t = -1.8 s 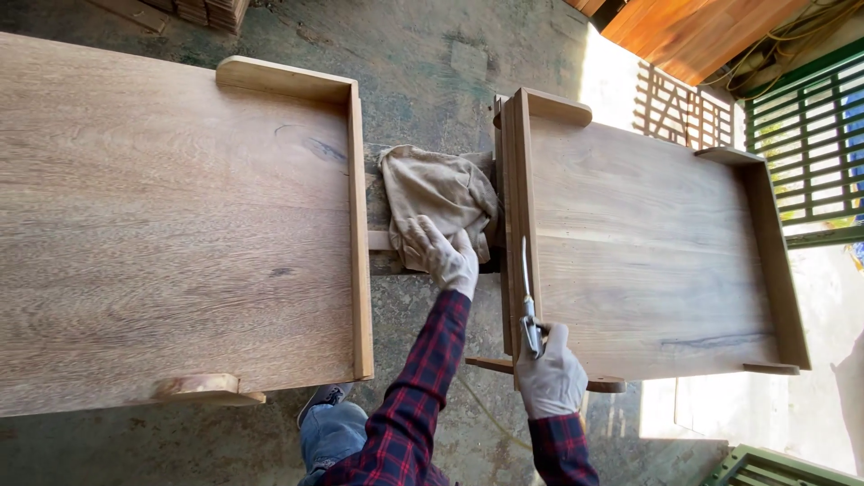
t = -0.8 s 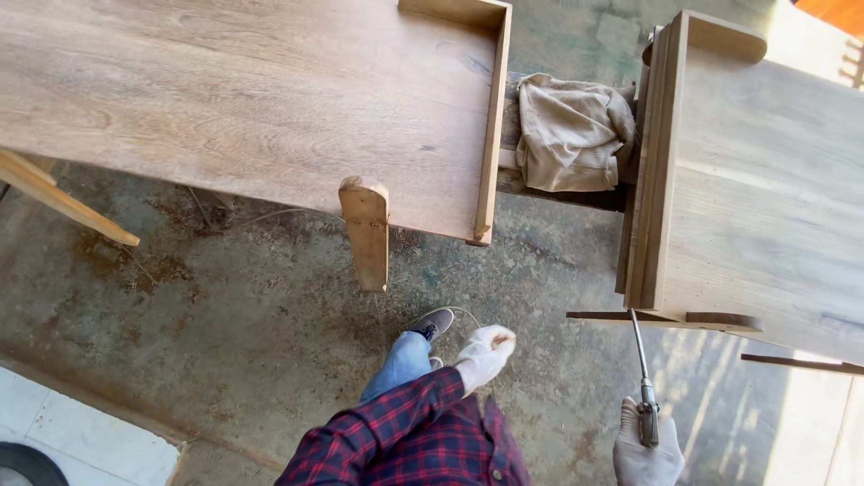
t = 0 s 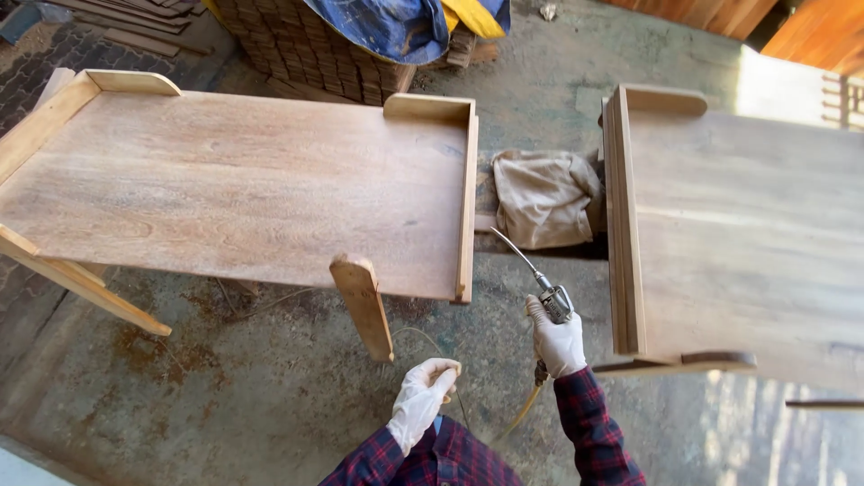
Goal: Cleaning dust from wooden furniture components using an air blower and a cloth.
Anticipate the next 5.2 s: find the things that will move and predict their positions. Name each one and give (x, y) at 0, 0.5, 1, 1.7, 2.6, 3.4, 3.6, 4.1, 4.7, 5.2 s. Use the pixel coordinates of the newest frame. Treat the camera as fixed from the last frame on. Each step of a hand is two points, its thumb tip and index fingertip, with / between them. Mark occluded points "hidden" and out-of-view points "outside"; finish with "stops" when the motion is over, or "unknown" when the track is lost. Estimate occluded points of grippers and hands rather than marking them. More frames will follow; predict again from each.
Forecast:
metal air blow gun with yellow hose: (553, 300) (554, 292) (516, 323) (403, 287) (275, 344) (66, 239) (65, 201) (96, 197) (39, 265) (36, 284)
left hand: (455, 373)/(460, 370) (434, 350)/(439, 346) (324, 394)/(331, 383) (212, 378)/(218, 367) outside (58, 247)/(88, 236) (78, 229)/(112, 221) (102, 228)/(117, 239) (141, 229)/(153, 244) (153, 238)/(174, 237)
right hand: (530, 300)/(531, 314) (528, 298)/(531, 303) (504, 327)/(524, 330) (391, 300)/(413, 309) (263, 348)/(273, 345) (61, 240)/(72, 231) (55, 196)/(62, 196) (91, 190)/(95, 193) (34, 258)/(31, 260) (31, 284)/(42, 279)

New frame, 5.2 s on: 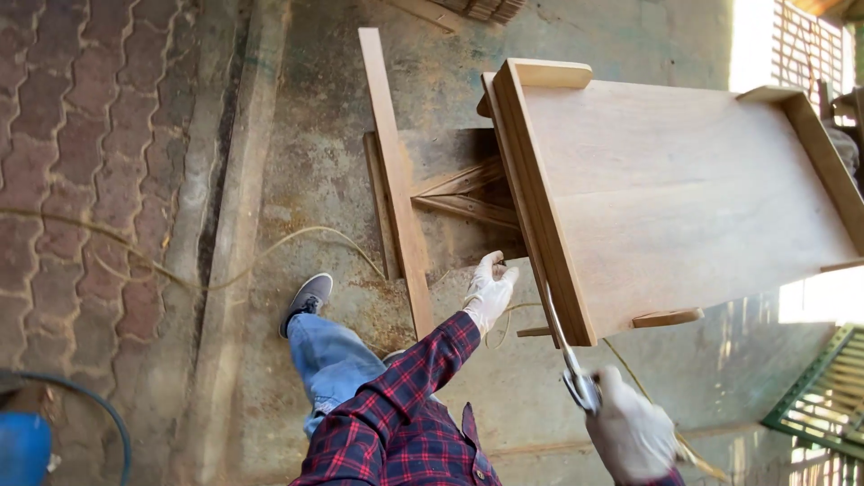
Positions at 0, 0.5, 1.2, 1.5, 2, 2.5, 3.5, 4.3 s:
metal air blow gun with yellow hose: (579, 385) (547, 282) (479, 316) (522, 340) (502, 383) (532, 383) (508, 418) (526, 314)
left hand: (515, 269)/(503, 254) (460, 286)/(460, 287) (460, 308)/(441, 273) (435, 315)/(420, 290) (434, 301)/(420, 273) (443, 290)/(430, 263) (458, 240)/(449, 212) (461, 244)/(456, 224)
right hand: (594, 390)/(599, 381) (555, 294)/(569, 297) (475, 321)/(484, 322) (507, 336)/(515, 347) (490, 378)/(501, 388) (520, 376)/(522, 387) (500, 405)/(502, 421) (516, 308)/(522, 325)

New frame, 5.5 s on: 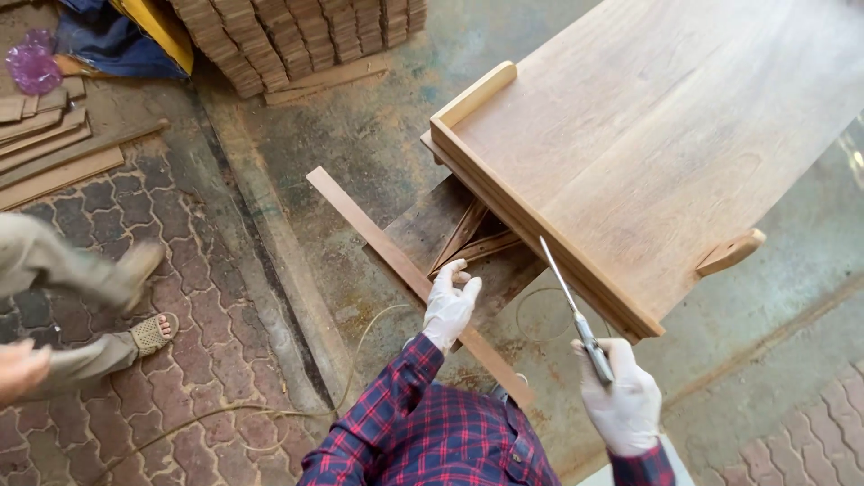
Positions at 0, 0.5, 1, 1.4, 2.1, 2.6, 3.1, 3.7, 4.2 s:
metal air blow gun with yellow hose: (593, 350) (685, 302) (615, 159) (590, 105) (556, 61) (596, 154) (614, 58) (584, 145) (737, 165)
left hand: (477, 281)/(462, 262) (542, 273)/(507, 249) (524, 273)/(497, 254) (529, 270)/(495, 251) (529, 282)/(504, 284) (515, 315)/(498, 326) (507, 319)/(495, 326) (530, 303)/(505, 305) (589, 254)/(547, 242)
right hand: (582, 347)/(602, 353) (668, 309)/(681, 307) (605, 172)/(630, 166) (588, 110)/(608, 108) (551, 75)/(553, 69) (608, 178)/(597, 175) (604, 91)/(599, 90) (589, 149)/(581, 139) (733, 172)/(726, 163)

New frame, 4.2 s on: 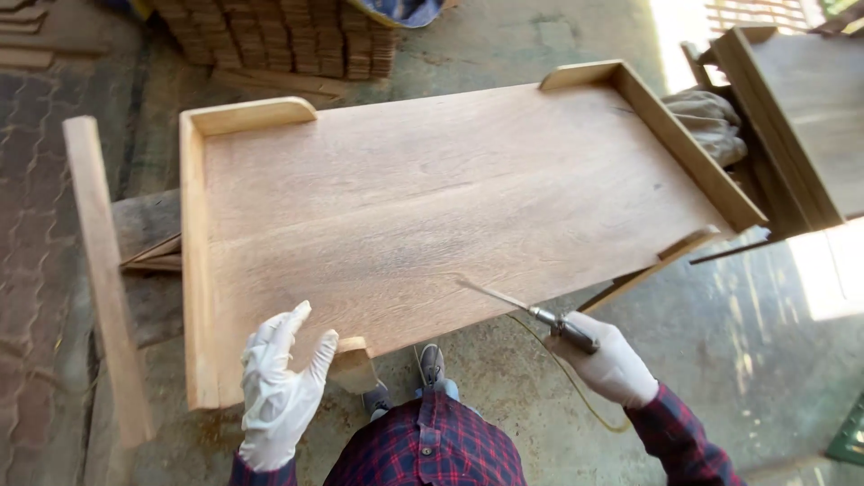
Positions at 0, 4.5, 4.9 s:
metal air blow gun with yellow hose: (566, 331) (690, 361) (796, 331)
left hand: (336, 340)/(304, 308) (368, 304)/(354, 283) (561, 363)/(547, 346)
right hand: (558, 336)/(558, 324) (663, 360)/(653, 362) (766, 328)/(763, 338)

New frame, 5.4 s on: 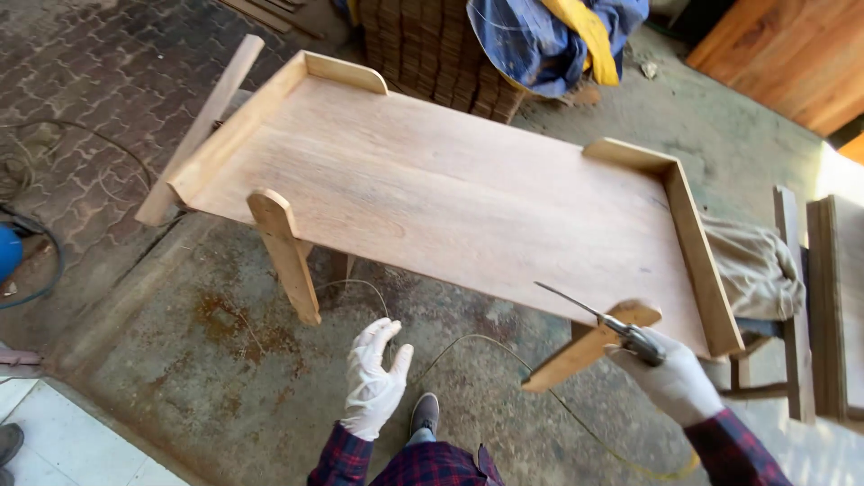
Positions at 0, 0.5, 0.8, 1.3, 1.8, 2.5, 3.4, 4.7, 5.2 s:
metal air blow gun with yellow hose: (633, 340) (651, 298) (735, 413) outside outside (861, 362) outside hidden hidden
beige cloth rag: (751, 270) (751, 270) (751, 270) (751, 270) (751, 270) (751, 270) (751, 270) (765, 291) (718, 256)
left hand: (406, 347)/(394, 326) (389, 329)/(377, 306) (398, 375)/(398, 344) (549, 424)/(542, 388) (632, 468)/(618, 431) outside/(659, 478) (720, 359)/(713, 349) (753, 370)/(743, 374) (726, 286)/(722, 282)
right hand: (614, 352)/(619, 344) (628, 303)/(640, 308) (708, 412)/(710, 417) outside outside (857, 376)/outside outside unknown

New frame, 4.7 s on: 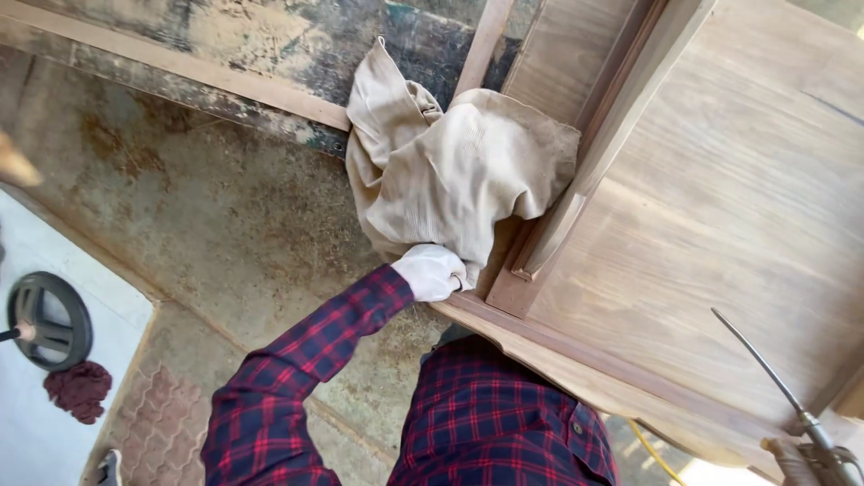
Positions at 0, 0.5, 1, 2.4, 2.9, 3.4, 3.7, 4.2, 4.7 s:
metal air blow gun with yellow hose: hidden hidden hidden (731, 348) (743, 352) (700, 154) (710, 108) (605, 340) (663, 385)
beige cloth rag: (450, 169) (450, 95) (458, 28) (512, 114) (450, 100) (399, 112) (398, 95) (395, 105) (397, 108)
left hand: (467, 282)/(465, 283) (546, 150)/(548, 144) (563, 40)/(574, 34) (398, 13)/(400, 4) (427, 54)/(424, 39) (442, 169)/(434, 125) (449, 168)/(441, 123) (454, 175)/(439, 111) (449, 176)/(432, 109)

